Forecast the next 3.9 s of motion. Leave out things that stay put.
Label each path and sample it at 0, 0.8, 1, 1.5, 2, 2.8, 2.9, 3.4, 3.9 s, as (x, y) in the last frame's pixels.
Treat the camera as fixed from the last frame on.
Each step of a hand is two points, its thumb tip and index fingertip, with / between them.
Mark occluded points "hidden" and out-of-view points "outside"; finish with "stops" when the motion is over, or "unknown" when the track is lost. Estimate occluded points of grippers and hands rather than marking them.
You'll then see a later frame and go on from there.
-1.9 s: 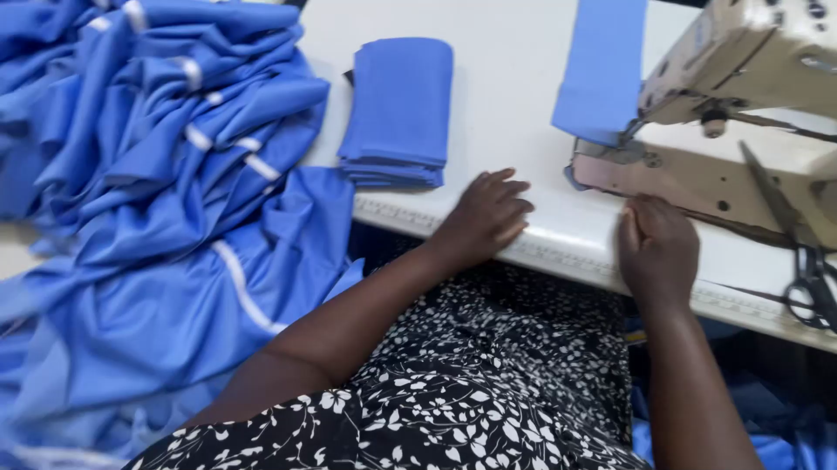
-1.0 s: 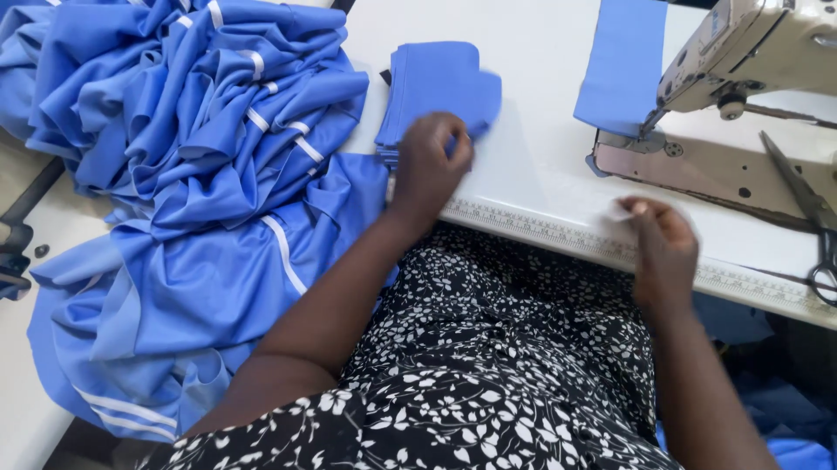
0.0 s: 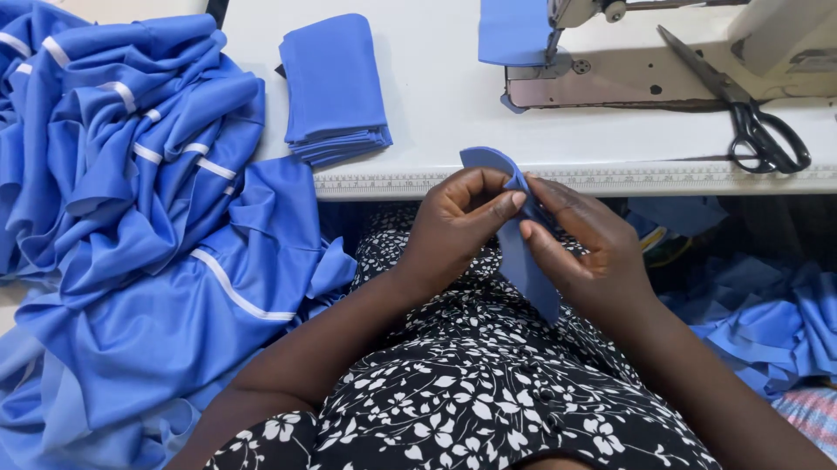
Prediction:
blue fabric strip: (523, 255) (524, 193) (527, 191) (552, 216) (541, 244) (567, 193) (566, 193) (526, 143) (500, 158)
left hand: (527, 196)/(526, 196) (529, 203)/(530, 204) (528, 203)/(536, 203) (524, 202)/(526, 201) (538, 198)/(545, 198) (456, 235)/(438, 238) (493, 198)/(478, 189) unknown
right hand: (529, 228)/(529, 180) (536, 217)/(538, 193) (537, 219)/(544, 198) (588, 192)/(592, 173) (557, 203)/(556, 192) (640, 139)/(639, 138) (626, 139)/(623, 140) (546, 189)/(544, 158) (533, 239)/(525, 216)

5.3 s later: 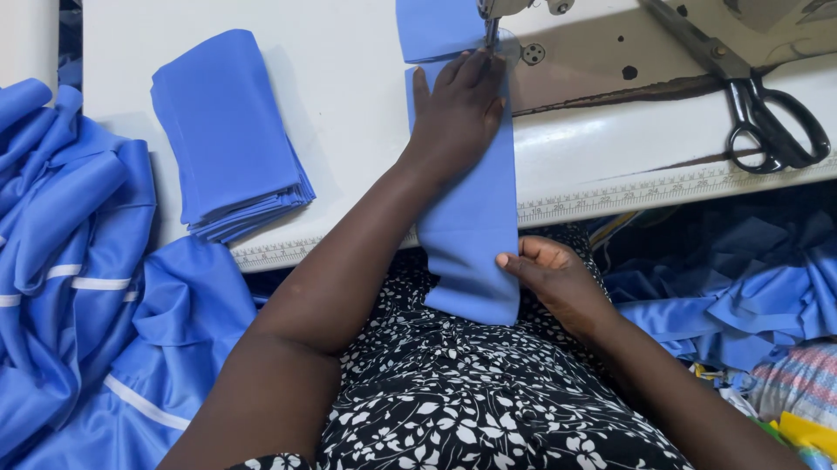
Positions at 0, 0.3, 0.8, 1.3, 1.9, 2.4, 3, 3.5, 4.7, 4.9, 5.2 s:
blue fabric strip: (473, 202) (477, 203) (474, 95) (492, 187) (462, 135) (454, 94) (434, 20) (429, 38) stops
blue fabric strip: (225, 124) (225, 124) (225, 124) (225, 124) (225, 124) (225, 124) (225, 124) (225, 124) (454, 241) (505, 316) (465, 228)
left hand: (499, 105)/(501, 61) (499, 124)/(503, 99) (511, 153)/(506, 121) (509, 134)/(509, 112) (493, 255)/(510, 221) (480, 190)/(498, 165) (469, 92)/(483, 61) (378, 198)/(380, 173) (473, 359)/(478, 347) (502, 369)/(505, 355) (498, 329)/(485, 312)
right hand: (503, 259)/(489, 251) (501, 261)/(491, 260) (491, 234)/(497, 251) (503, 221)/(497, 233) (518, 243)/(519, 217) (513, 190)/(508, 175) (508, 90)/(496, 77) (510, 158)/(506, 148) (478, 246)/(466, 243) (499, 264)/(492, 235) (491, 317)/(469, 261)

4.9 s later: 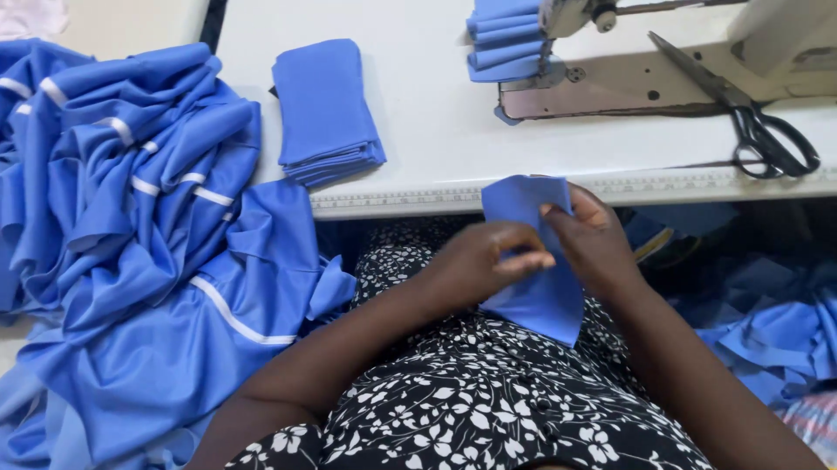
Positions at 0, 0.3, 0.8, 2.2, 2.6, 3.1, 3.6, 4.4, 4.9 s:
blue fabric strip: (539, 268) (515, 183) (531, 254) (560, 218) (531, 197) (489, 145) (494, 194) (512, 204) (511, 194)
left hand: (546, 262)/(548, 259) (549, 220)/(538, 214) (537, 210)/(542, 211) (499, 251)/(487, 260) (583, 119)/(572, 122) (521, 42)/(496, 54) (514, 95)/(513, 100) (547, 111)/(545, 92) (547, 104)/(553, 74)
right hand: (543, 208)/(540, 185) (541, 222)/(532, 167) (548, 220)/(549, 196) (637, 165)/(629, 166) (579, 178)/(581, 163) (520, 217)/(512, 186) (524, 261)/(513, 243) (542, 214)/(533, 212) (538, 212)/(528, 210)

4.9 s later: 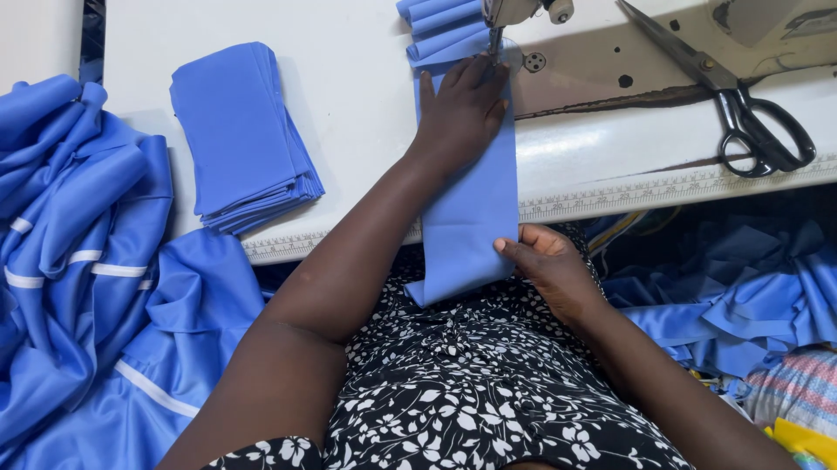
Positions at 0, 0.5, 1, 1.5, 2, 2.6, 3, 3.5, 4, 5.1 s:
blue fabric strip: (473, 202) (480, 176) (489, 190) (474, 164) (474, 167) (468, 148) (464, 119) (449, 59) (439, 51) (438, 65)
blue fabric strip: (235, 125) (235, 125) (235, 125) (235, 125) (235, 125) (235, 125) (235, 125) (235, 125) (235, 125) (301, 176)
left hand: (502, 106)/(505, 68) (508, 167)/(506, 140) (505, 137)/(507, 112) (487, 250)/(505, 216) (490, 257)/(510, 225) (492, 247)/(501, 229) (484, 196)/(496, 177) (468, 120)/(480, 108) (454, 116)/(460, 105) (344, 252)/(346, 231)
right hand: (499, 243)/(489, 237) (492, 241)/(495, 248) (497, 223)/(500, 230) (514, 246)/(520, 229) (511, 251)/(531, 216) (512, 236)/(528, 192) (506, 194)/(502, 182) (514, 120)/(509, 127) (506, 128)/(502, 110) (462, 209)/(441, 218)

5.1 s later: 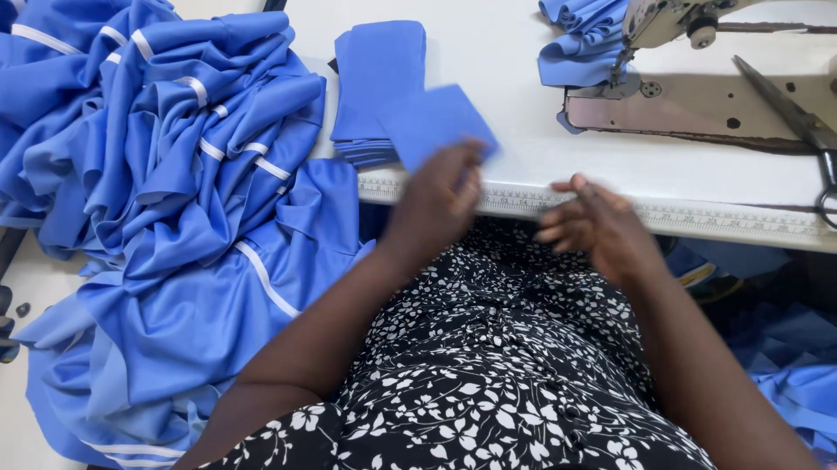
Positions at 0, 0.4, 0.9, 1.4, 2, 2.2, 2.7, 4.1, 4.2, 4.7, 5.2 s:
blue fabric strip: (438, 128) (575, 301) (588, 218) (583, 202) (569, 207) (563, 201) (574, 210) (574, 241) (581, 238) (588, 247) (586, 266)
blue fabric strip: hidden hidden hidden hidden hidden hidden hidden (609, 281) (611, 281) (633, 266) (604, 229)
left hand: (481, 179)/(485, 165) (602, 278)/(592, 269) (599, 240)/(596, 237) (600, 250)/(598, 249) (577, 231)/(586, 233) (572, 225)/(578, 229) (589, 223)/(595, 221) (577, 209)/(578, 214) (575, 213)/(575, 217) (594, 229)/(596, 233) (591, 244)/(596, 246)
right hand: (580, 177)/(549, 189) (589, 245)/(579, 225) (600, 273)/(607, 203) (599, 261)/(606, 208) (596, 239)/(582, 202) (583, 239)/(584, 200) (594, 231)/(592, 212) (658, 296)/(645, 268) (650, 293)/(638, 271) (649, 250)/(654, 248) (620, 257)/(627, 248)

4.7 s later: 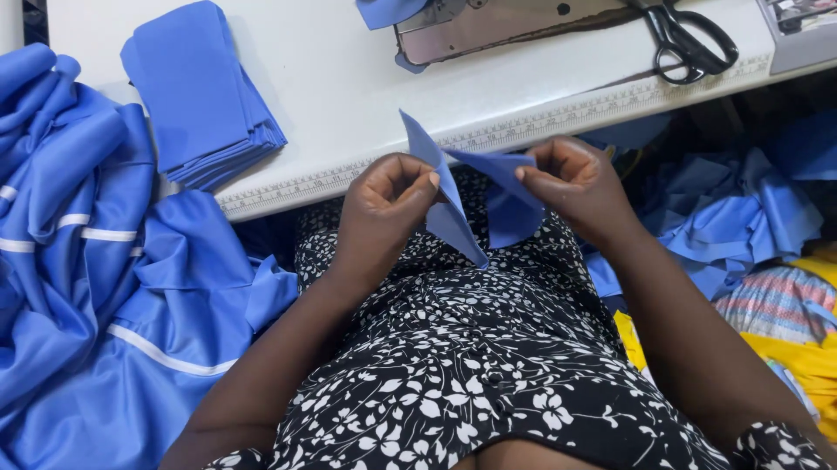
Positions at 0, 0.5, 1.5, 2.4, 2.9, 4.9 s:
blue fabric strip: (445, 196) (441, 223) (419, 201) (429, 217) (434, 237) (327, 90)
blue fabric strip: (507, 193) (440, 177) (425, 196) (437, 212) (438, 235) (338, 87)
left hand: (437, 178)/(442, 180) (429, 200)/(438, 198) (424, 203)/(428, 199) (412, 204)/(416, 201) (422, 202)/(427, 196) unknown
right hand: (515, 173)/(520, 168) (464, 201)/(466, 189) (429, 218)/(424, 200) (455, 187)/(450, 184) (429, 210)/(432, 187) (416, 192)/(419, 100)

